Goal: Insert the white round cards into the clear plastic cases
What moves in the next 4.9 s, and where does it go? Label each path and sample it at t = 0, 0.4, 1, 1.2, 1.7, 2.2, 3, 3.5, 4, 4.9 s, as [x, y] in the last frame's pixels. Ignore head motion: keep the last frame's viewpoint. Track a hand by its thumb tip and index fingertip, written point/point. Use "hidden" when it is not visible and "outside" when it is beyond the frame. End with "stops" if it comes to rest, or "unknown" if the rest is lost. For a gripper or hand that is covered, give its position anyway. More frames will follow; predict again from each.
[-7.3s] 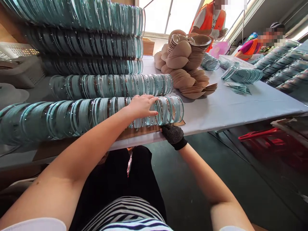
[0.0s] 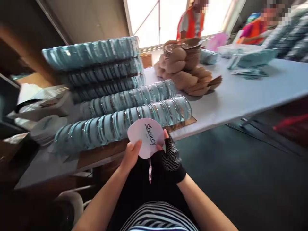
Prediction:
stack of white round cards: [146, 137] [151, 119] [177, 85] [177, 86] [178, 87] [178, 84] [167, 84] [164, 89] stops
white round card: hidden [211, 119] [192, 115] [189, 113] [188, 110] hidden hidden hidden hidden hidden
white round card: hidden hidden hidden hidden hidden hidden [190, 126] [177, 116] [174, 113] [174, 117]
left hand: [141, 139]/[143, 142] [146, 121]/[146, 118] [172, 87]/[174, 85] [173, 87]/[174, 85] [174, 87]/[175, 86] [176, 87]/[178, 86] [162, 85]/[163, 84] [161, 90]/[161, 88] stops
right hand: [158, 146]/[161, 132] [215, 124]/[214, 130] [198, 112]/[201, 114] [194, 110]/[197, 110] [188, 110]/[187, 113] [201, 92]/[199, 92] [200, 130]/[203, 128] [182, 109]/[184, 110] [178, 113]/[179, 116] [175, 114]/[174, 117]

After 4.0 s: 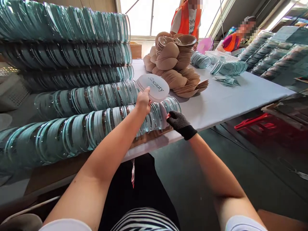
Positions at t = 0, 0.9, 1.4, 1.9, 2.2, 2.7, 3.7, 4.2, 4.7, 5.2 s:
stack of white round cards: [153, 87] [153, 87] [154, 86] [144, 96] [141, 90] [140, 89] [140, 90] [138, 89] [146, 86] [134, 86]
white round card: hidden hidden hidden [180, 94] [161, 135] [154, 121] hidden hidden hidden hidden
left hand: [149, 86]/[149, 86] [150, 87]/[150, 85] [151, 88]/[152, 88] [142, 94]/[142, 93] [136, 87]/[137, 86] [136, 88]/[136, 89] [135, 88]/[136, 88] [136, 93]/[136, 93] [137, 90]/[141, 91] [131, 87]/[134, 87]
right hand: [168, 116]/[168, 119] [165, 117]/[163, 119] [178, 96]/[177, 93] [185, 105]/[192, 102] [168, 141]/[169, 133] [159, 121]/[162, 115] [151, 125]/[148, 126] [150, 101]/[156, 86] unknown

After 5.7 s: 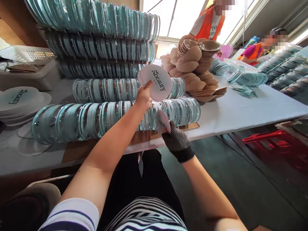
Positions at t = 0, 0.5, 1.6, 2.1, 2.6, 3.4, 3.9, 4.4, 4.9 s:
stack of white round cards: [155, 82] [154, 83] [147, 84] [135, 82] [135, 84] [134, 81] [134, 83] [135, 82] [120, 79]
white round card: [164, 122] [158, 117] hidden hidden hidden hidden hidden hidden hidden
white round card: hidden hidden [162, 84] [153, 130] [149, 124] [146, 112] [144, 116] hidden hidden
left hand: [151, 79]/[150, 78] [150, 79]/[150, 79] [148, 84]/[149, 83] [132, 80]/[131, 78] [133, 79]/[130, 76] [131, 80]/[130, 78] [130, 80]/[130, 77] [135, 81]/[132, 80] [124, 81]/[124, 79]
right hand: [164, 128]/[166, 122] [160, 119]/[160, 121] [169, 99]/[176, 90] [160, 139]/[159, 128] [152, 127]/[151, 115] [150, 111]/[152, 112] [148, 118]/[149, 120] [158, 95]/[160, 89] [158, 99]/[165, 92]

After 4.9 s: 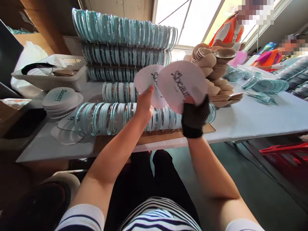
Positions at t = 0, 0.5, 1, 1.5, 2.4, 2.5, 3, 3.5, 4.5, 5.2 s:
stack of white round cards: [149, 83] [146, 85] [145, 87] [148, 87] [126, 85] [126, 85] [124, 85] [123, 85] [116, 85] [109, 87]
white round card: [182, 86] [154, 118] [152, 117] hidden hidden hidden hidden hidden hidden hidden
white round card: hidden hidden hidden hidden [140, 128] [138, 119] [139, 122] [138, 117] hidden hidden
white round card: hidden hidden hidden hidden hidden hidden hidden hidden [130, 89] [130, 130]
left hand: [153, 85]/[152, 83] [144, 83]/[142, 81] [142, 84]/[141, 82] [149, 86]/[145, 85] [125, 82]/[123, 80] [124, 82]/[122, 80] [121, 84]/[118, 80] [121, 85]/[118, 80] [127, 89]/[124, 87] [105, 83]/[104, 81]
right hand: [184, 101]/[189, 96] [157, 124]/[158, 119] [154, 119]/[154, 121] unknown

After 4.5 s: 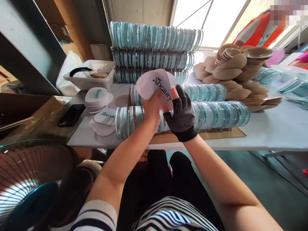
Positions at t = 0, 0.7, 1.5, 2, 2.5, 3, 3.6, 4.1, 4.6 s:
stack of white round cards: [150, 85] [140, 88] [139, 89] [132, 87] [127, 87] [126, 87] [124, 88] [138, 85] [124, 125]
white round card: [162, 89] [158, 127] [153, 122] hidden hidden hidden hidden hidden hidden
white round card: hidden hidden hidden [145, 92] [153, 137] [146, 127] [141, 125] hidden hidden
left hand: [159, 89]/[156, 87] [138, 84]/[135, 83] [137, 85]/[134, 84] [143, 89]/[141, 87] [121, 85]/[122, 83] [120, 88]/[123, 86] [119, 88]/[120, 86] [120, 94]/[124, 89] [119, 111]/[119, 103]
right hand: [168, 102]/[172, 87] [163, 129]/[162, 120] [157, 130]/[153, 129] [151, 102]/[149, 87] [160, 142]/[159, 129] [150, 125]/[152, 124] [142, 130]/[139, 131] [150, 102]/[151, 90] [129, 134]/[129, 118]

